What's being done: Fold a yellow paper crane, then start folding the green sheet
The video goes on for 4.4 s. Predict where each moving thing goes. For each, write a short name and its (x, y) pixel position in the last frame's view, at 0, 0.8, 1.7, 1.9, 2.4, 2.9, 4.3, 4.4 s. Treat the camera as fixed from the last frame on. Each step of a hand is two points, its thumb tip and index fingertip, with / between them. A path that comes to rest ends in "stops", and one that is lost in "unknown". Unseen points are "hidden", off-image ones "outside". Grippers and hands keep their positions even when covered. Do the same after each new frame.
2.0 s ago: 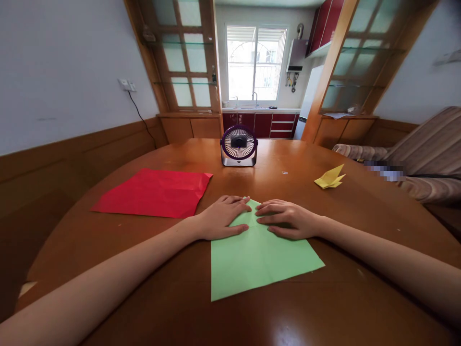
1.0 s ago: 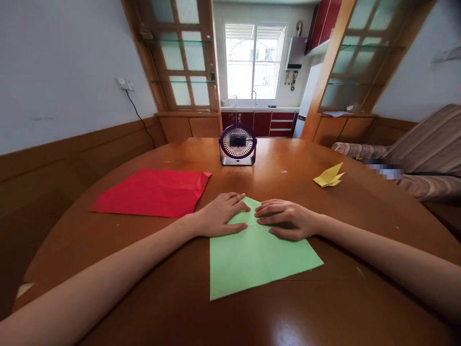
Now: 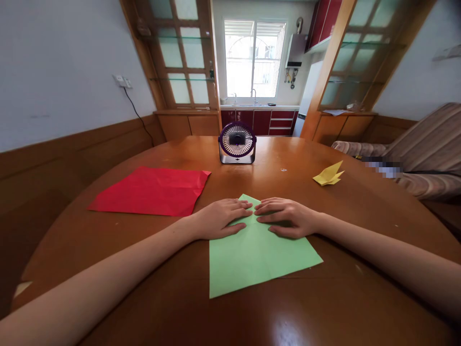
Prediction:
left hand: (245, 228)/(254, 216) (245, 228)/(252, 217) (246, 227)/(251, 216) (246, 226)/(253, 214) (246, 227)/(257, 207) (247, 230)/(258, 210) (251, 230)/(254, 205) (258, 228)/(260, 205)
right hand: (273, 231)/(256, 224) (273, 232)/(256, 224) (273, 233)/(256, 224) (273, 233)/(256, 225) (274, 230)/(258, 224) (269, 217)/(256, 211) (296, 223)/(290, 225) (295, 222)/(290, 224)

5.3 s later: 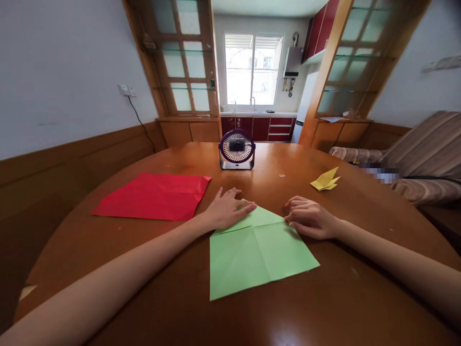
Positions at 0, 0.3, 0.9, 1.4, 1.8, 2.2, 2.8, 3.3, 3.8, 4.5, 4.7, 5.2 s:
light green paper sheet: (256, 250) (256, 250) (257, 250) (265, 237) (250, 200) stops
left hand: (255, 206)/(255, 206) (246, 198)/(248, 203) (247, 211)/(255, 205) (243, 219)/(244, 210) (248, 224)/(237, 222) (242, 217)/(243, 213) (245, 228)/(252, 212) (246, 232)/(251, 211) (248, 232)/(252, 211) unknown
right hand: (293, 226)/(290, 229) (295, 225)/(293, 231) (294, 225)/(292, 229) (289, 211)/(289, 215) (265, 206)/(270, 211) (255, 206)/(261, 209) (256, 207)/(257, 210) stops

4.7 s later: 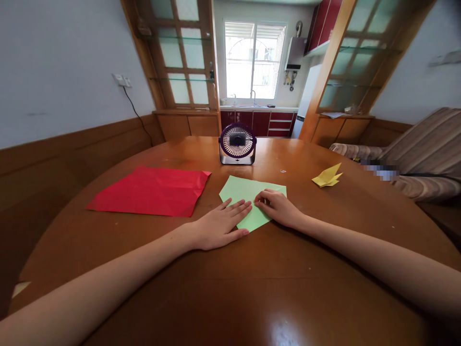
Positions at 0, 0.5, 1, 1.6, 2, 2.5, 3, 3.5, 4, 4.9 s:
right hand: (258, 202)/(256, 205) (258, 202)/(256, 206) (257, 203)/(256, 206) (256, 202)/(257, 205) (256, 203)/(257, 206) (257, 203)/(257, 206) (256, 202)/(256, 206) (257, 202)/(256, 206) (257, 202)/(256, 205) (267, 239)/(253, 234)

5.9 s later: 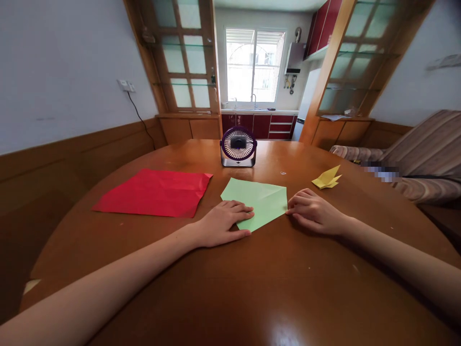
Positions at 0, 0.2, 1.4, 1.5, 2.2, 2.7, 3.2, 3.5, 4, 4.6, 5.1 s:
left hand: (250, 233)/(256, 216) (251, 233)/(256, 217) (254, 237)/(253, 207) (254, 236)/(253, 206) (245, 235)/(251, 211) (250, 230)/(247, 202) unknown
right hand: (295, 216)/(288, 218) (298, 208)/(294, 212) (291, 215)/(290, 220) (290, 213)/(285, 217) (277, 225)/(261, 215) (277, 226)/(261, 217) (266, 226)/(251, 216) (260, 228)/(244, 218) stops

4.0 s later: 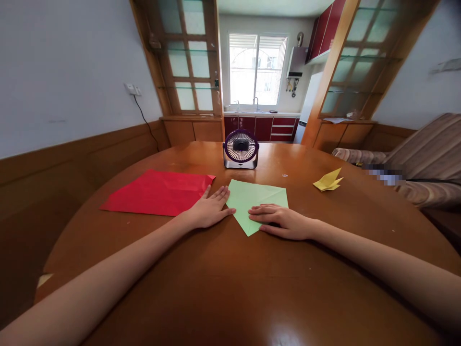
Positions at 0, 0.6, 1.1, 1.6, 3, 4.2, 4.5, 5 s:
left hand: (235, 209)/(232, 191) (222, 195)/(221, 179) (248, 220)/(245, 199) (247, 239)/(245, 203) (242, 228)/(249, 227) (250, 233)/(251, 220) (248, 227)/(255, 213) (249, 227)/(254, 223)
right hand: (262, 231)/(247, 218) (262, 231)/(247, 219) (260, 229)/(247, 219) (272, 223)/(264, 219) (276, 222)/(266, 220) (271, 220)/(268, 222) (273, 216)/(269, 216) (274, 224)/(266, 220)

